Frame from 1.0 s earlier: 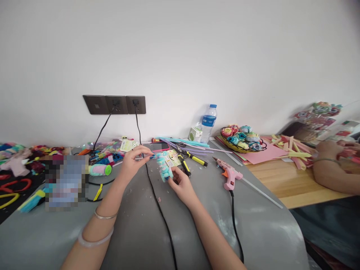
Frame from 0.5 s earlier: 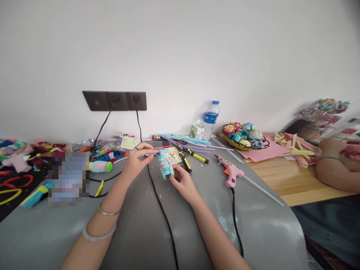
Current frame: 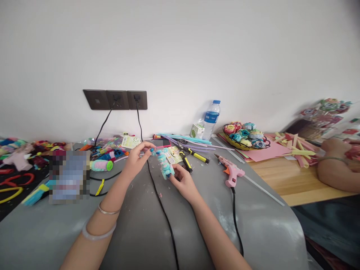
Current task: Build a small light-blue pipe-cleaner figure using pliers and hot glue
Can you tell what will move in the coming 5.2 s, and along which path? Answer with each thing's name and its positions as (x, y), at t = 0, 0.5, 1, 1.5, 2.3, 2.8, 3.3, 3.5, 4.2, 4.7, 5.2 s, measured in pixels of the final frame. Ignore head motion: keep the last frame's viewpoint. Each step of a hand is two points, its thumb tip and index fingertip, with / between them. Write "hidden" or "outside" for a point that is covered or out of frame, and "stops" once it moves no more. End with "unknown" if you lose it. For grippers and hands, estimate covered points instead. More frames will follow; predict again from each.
light-blue pipe-cleaner figure: (165, 164) (165, 164) (165, 163) (165, 164) (174, 169) (178, 170) stops
left hand: (152, 149)/(155, 149) (147, 144)/(148, 145) (153, 153)/(154, 153) (142, 143)/(140, 144) (162, 163)/(158, 162) (173, 182)/(168, 178) (173, 186)/(171, 183) (170, 187)/(171, 185) (128, 153)/(128, 153) (128, 152)/(125, 157) (152, 149)/(155, 149)
right hand: (168, 174)/(166, 171) (167, 172)/(165, 172) (167, 172)/(165, 172) (167, 173)/(166, 171) (181, 179)/(179, 172) (178, 184)/(178, 187) (178, 184)/(176, 188) (177, 186)/(175, 188) (193, 178)/(190, 178) (190, 178)/(188, 177) (178, 182)/(177, 176)

